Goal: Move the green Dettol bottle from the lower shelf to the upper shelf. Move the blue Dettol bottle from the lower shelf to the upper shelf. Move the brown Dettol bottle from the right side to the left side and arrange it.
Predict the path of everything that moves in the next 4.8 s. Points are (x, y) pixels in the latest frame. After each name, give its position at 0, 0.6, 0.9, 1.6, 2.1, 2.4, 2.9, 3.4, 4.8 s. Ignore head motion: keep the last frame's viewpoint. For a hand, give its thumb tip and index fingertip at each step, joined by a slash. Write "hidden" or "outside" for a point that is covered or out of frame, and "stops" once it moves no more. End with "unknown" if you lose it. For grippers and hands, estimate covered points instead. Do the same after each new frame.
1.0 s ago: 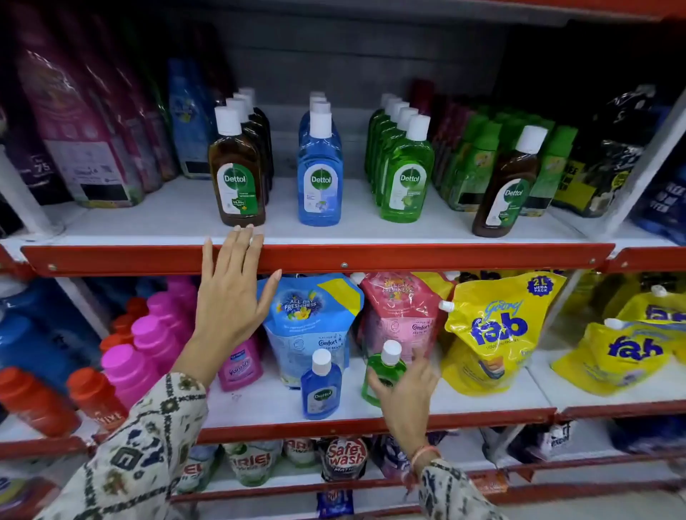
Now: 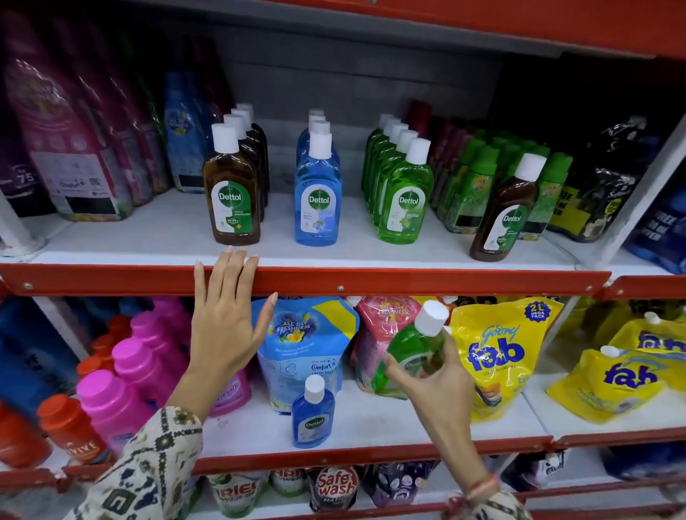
green Dettol bottle: (412, 351) (426, 198) (417, 207) (416, 212) stops
blue Dettol bottle: (313, 414) (313, 414) (313, 414) (313, 414) (313, 409) (313, 406) (320, 310) (329, 202) (322, 207)
right hand: (383, 357)/(425, 328) (403, 197)/(439, 170) (395, 204)/(441, 180) (393, 250)/(433, 218) (281, 420)/(331, 399) (285, 417)/(327, 396) (293, 327)/(342, 292) (305, 197)/(355, 183) (482, 226)/(531, 225)

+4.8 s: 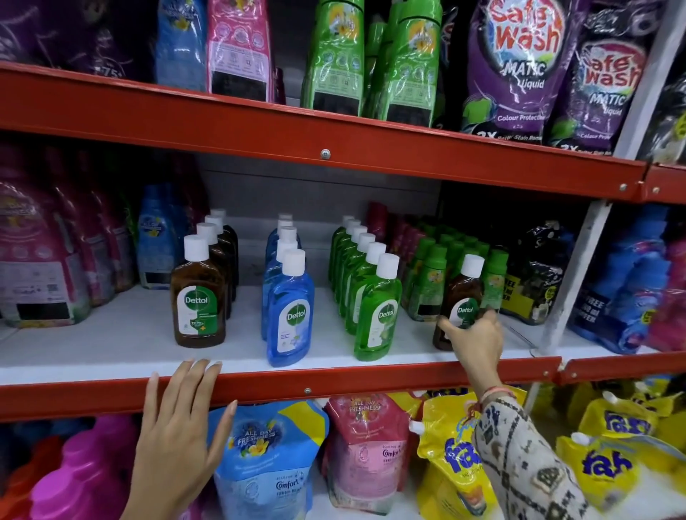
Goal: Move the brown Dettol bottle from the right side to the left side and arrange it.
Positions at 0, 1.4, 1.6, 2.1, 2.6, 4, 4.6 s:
brown Dettol bottle: (462, 303) (197, 313) (196, 313) stops
left hand: (231, 398)/(211, 366) (156, 405)/(142, 374) (151, 376)/(141, 338) (117, 323)/(170, 317) (151, 333)/(178, 327) (314, 315)/(320, 323) (364, 292)/(371, 330)
right hand: (440, 317)/(484, 314) (161, 336)/(225, 312) (169, 331)/(224, 313) (210, 345)/(216, 316) (247, 338)/(247, 312) (395, 317)/(395, 303) (401, 332)/(388, 328)

